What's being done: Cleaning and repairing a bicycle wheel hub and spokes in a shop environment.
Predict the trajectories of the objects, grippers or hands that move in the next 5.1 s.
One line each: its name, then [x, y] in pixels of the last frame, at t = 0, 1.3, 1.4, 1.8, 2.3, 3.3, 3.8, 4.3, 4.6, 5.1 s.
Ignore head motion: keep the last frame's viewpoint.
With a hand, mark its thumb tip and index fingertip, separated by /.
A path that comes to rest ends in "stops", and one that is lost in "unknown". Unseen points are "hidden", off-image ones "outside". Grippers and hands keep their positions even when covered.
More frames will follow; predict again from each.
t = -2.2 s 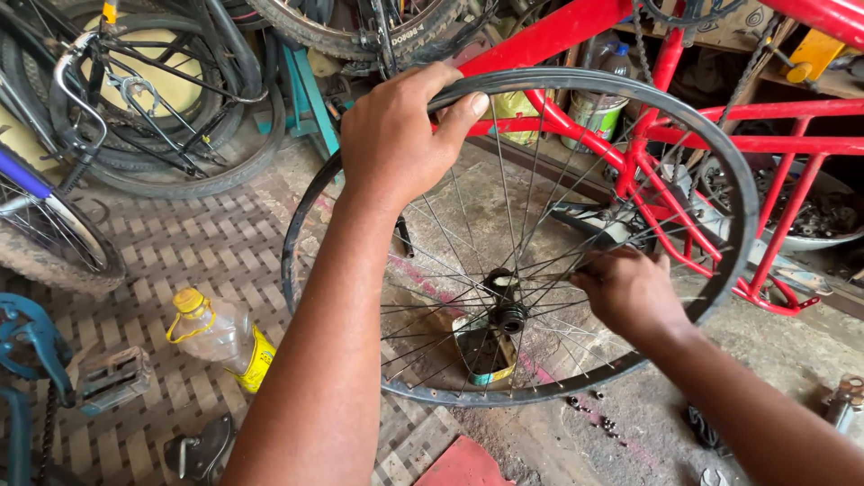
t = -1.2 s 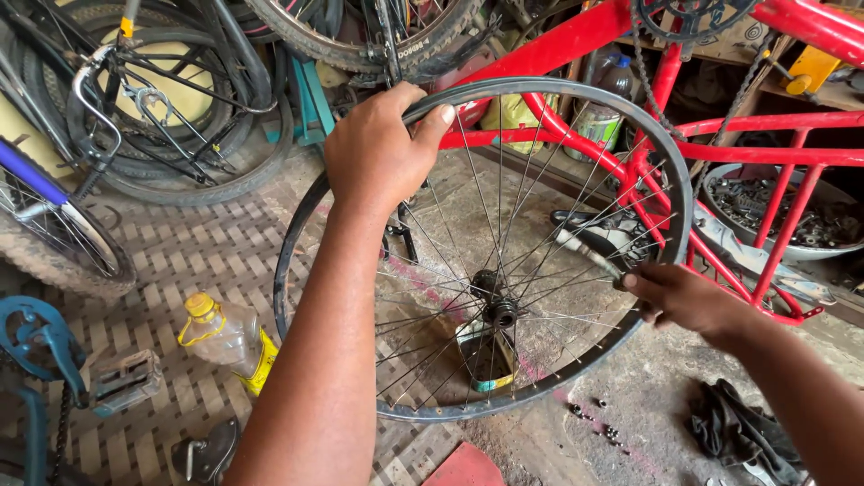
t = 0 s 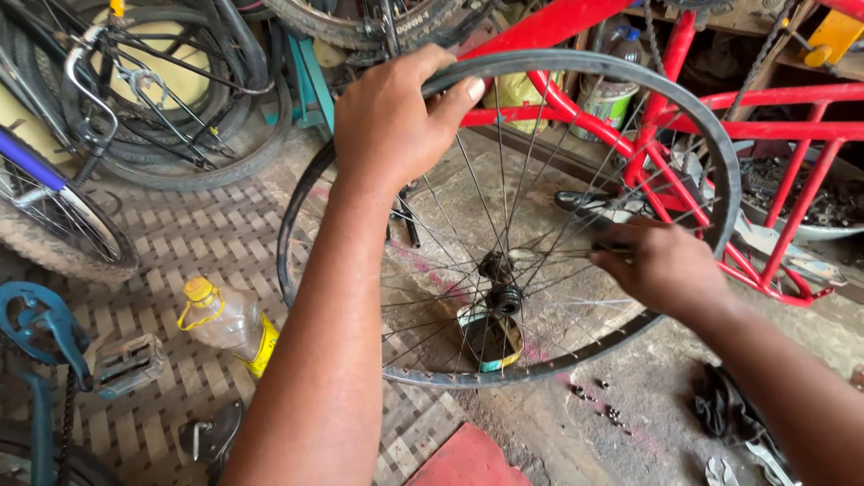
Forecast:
white-headed toothbrush: [574, 254] [562, 273] [558, 270] [550, 266] [546, 268] [544, 271] [590, 253] [589, 264] [589, 270] [572, 270]
left hand: [480, 84]/[456, 73] [498, 141]/[471, 134] [504, 230]/[480, 237] [443, 235]/[434, 252] [437, 229]/[447, 233] [729, 217]/[743, 181] [504, 111]/[468, 45] [481, 118]/[454, 46] [490, 119]/[458, 41] [475, 124]/[447, 49]
right hand: [592, 261]/[604, 245] [580, 271]/[588, 261] [577, 271]/[587, 263] [571, 270]/[582, 264] [569, 272]/[584, 264] [583, 271]/[587, 266] [616, 259]/[624, 248] [800, 246]/[791, 245] [620, 270]/[626, 260] [593, 270]/[605, 265]

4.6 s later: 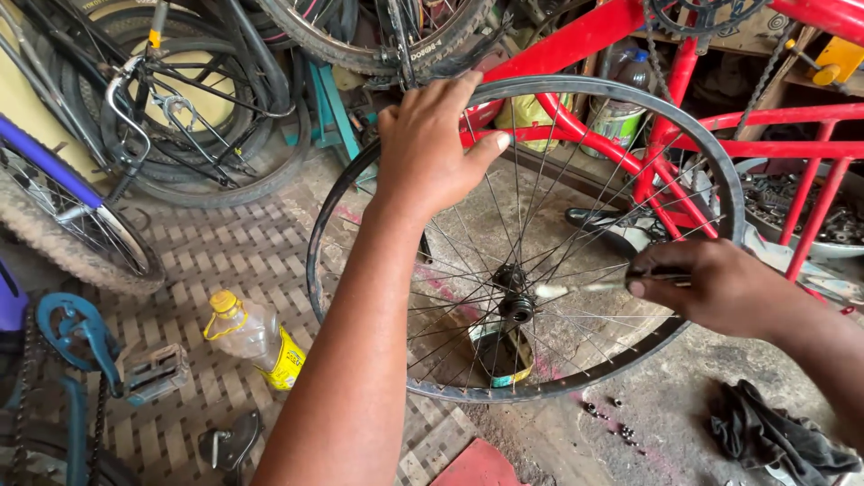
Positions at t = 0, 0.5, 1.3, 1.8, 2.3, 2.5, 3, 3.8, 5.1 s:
white-headed toothbrush: [601, 286] [585, 287] [594, 315] [549, 289] [546, 293] [544, 296] [543, 296] [551, 291] [597, 300]
left hand: [501, 140]/[471, 69] [488, 145]/[462, 76] [464, 142]/[437, 78] [464, 140]/[436, 78] [457, 126]/[429, 79] [454, 118]/[436, 85] [442, 100]/[443, 79] [442, 98]/[446, 76] [460, 111]/[445, 68]
right hand: [632, 287]/[638, 277] [605, 286]/[618, 282] [622, 310]/[629, 313] [565, 302]/[568, 298] [566, 302]/[572, 300] [560, 308]/[563, 306] [563, 302]/[575, 299] [568, 303]/[578, 301] [623, 309]/[628, 303]

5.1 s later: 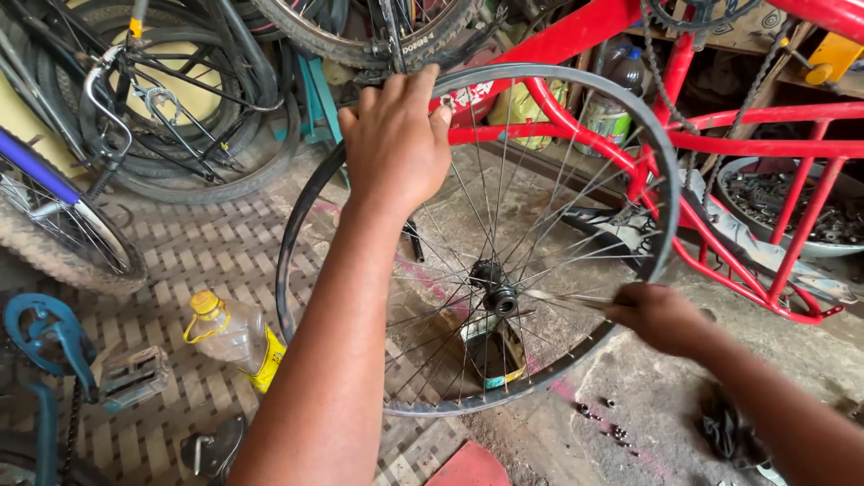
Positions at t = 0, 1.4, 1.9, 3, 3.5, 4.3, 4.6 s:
spoked bicycle wheel without tire: [490, 277] [541, 243] [476, 232] [514, 255] [501, 246] [499, 262] [493, 273]
white-headed toothbrush: [583, 302] hidden [485, 381] [526, 388] [530, 377] [578, 388] [579, 383]
open rectangular tin: [493, 352] [493, 352] [476, 351] [504, 409] [506, 400] [521, 416] [521, 416]
left hand: [444, 110]/[428, 66] [549, 101]/[537, 58] [424, 121]/[397, 112] [464, 114]/[448, 106] [465, 109]/[452, 89] [442, 100]/[420, 76] [452, 104]/[440, 70]
right hand: [608, 311]/[613, 305] [854, 148]/[849, 155] [506, 375]/[511, 369] [541, 385]/[535, 368] [553, 380]/[551, 375] [596, 385]/[595, 380] [596, 384]/[596, 379]

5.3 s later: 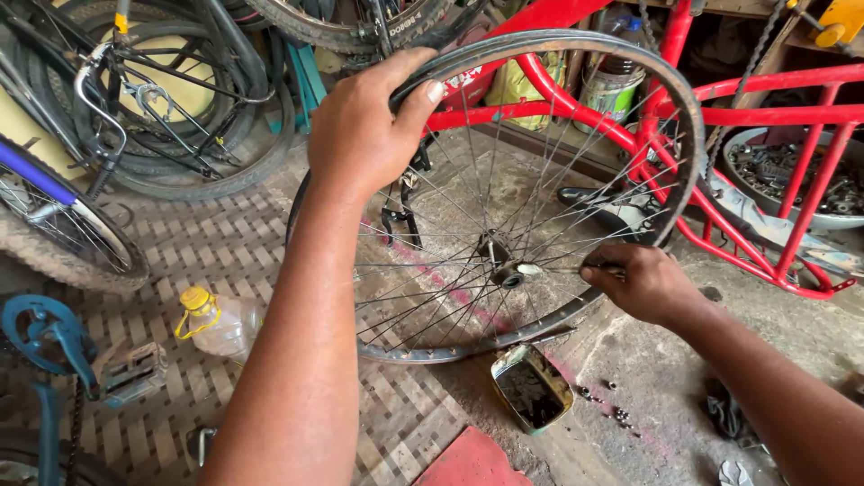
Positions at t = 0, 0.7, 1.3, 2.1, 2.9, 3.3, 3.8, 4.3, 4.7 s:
spoked bicycle wheel without tire: [497, 251] [501, 250] [499, 253] [512, 240] [520, 242] [515, 244] stops
white-headed toothbrush: [567, 270] [556, 267] [567, 266] [597, 254] [586, 258] [576, 259] [568, 256] [576, 261] [556, 268]
left hand: [437, 86]/[428, 47] [457, 83]/[450, 47] [465, 82]/[456, 43] [374, 190]/[364, 160] [431, 122]/[413, 81] [428, 111]/[409, 72] [427, 115]/[410, 72] stops
right hand: [582, 276]/[588, 270] [569, 268]/[572, 259] [576, 267]/[581, 256] [613, 262]/[617, 251] [603, 262]/[608, 250] [591, 262]/[603, 253] [584, 260]/[595, 244] [591, 260]/[601, 252] [576, 265]/[591, 255]

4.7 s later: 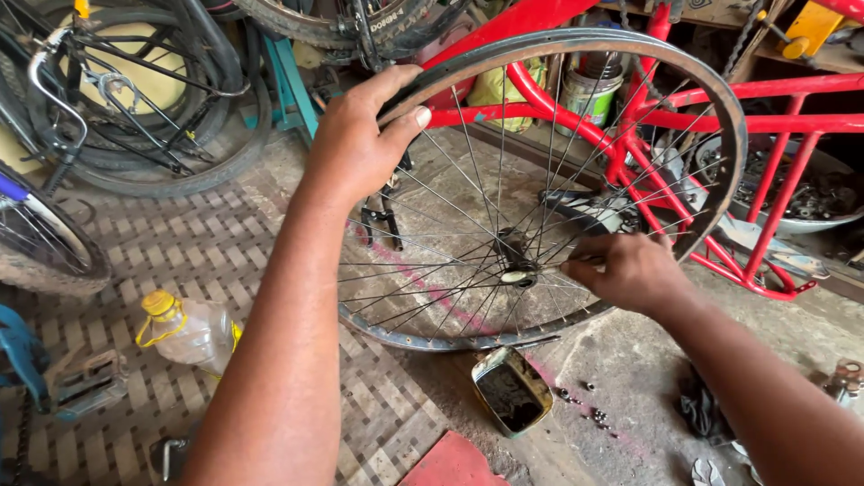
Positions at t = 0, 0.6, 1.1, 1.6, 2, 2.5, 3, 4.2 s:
spoked bicycle wheel without tire: [513, 247] [516, 247] [517, 249] [525, 248] [541, 240] [505, 251] stops
white-headed toothbrush: [551, 269] [567, 257] [563, 262] [576, 260] [583, 258] [584, 255] [553, 262] [555, 264]
left hand: [429, 114]/[415, 68] [432, 111]/[418, 67] [430, 108]/[420, 65] [444, 110]/[433, 61] [392, 182]/[386, 135] [437, 105]/[423, 46] [472, 81]/[466, 27] [483, 79]/[487, 25]
right hand: [572, 267]/[586, 256] [578, 262]/[588, 252] [580, 262]/[589, 254] [587, 260]/[598, 251] [599, 261]/[609, 251] [606, 257]/[614, 247] [569, 265]/[583, 248] [565, 264]/[571, 245]

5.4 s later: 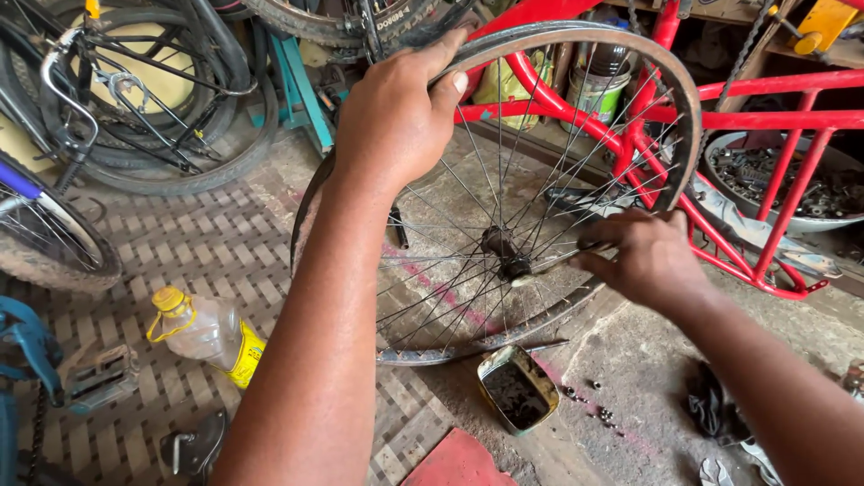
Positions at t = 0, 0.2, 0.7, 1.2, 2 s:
spoked bicycle wheel without tire: [501, 246] [501, 243] [507, 240] [536, 231] [557, 218]
white-headed toothbrush: [560, 266] [558, 269] [587, 224] [652, 227] [617, 180]
left hand: [461, 74]/[460, 24] [459, 72]/[455, 21] [432, 100]/[414, 62] [498, 123]/[472, 113] [531, 99]/[510, 79]
right hand: [572, 265]/[582, 243] [576, 267]/[586, 252] [599, 240]/[605, 243] [672, 251]/[662, 259] [623, 205]/[600, 206]

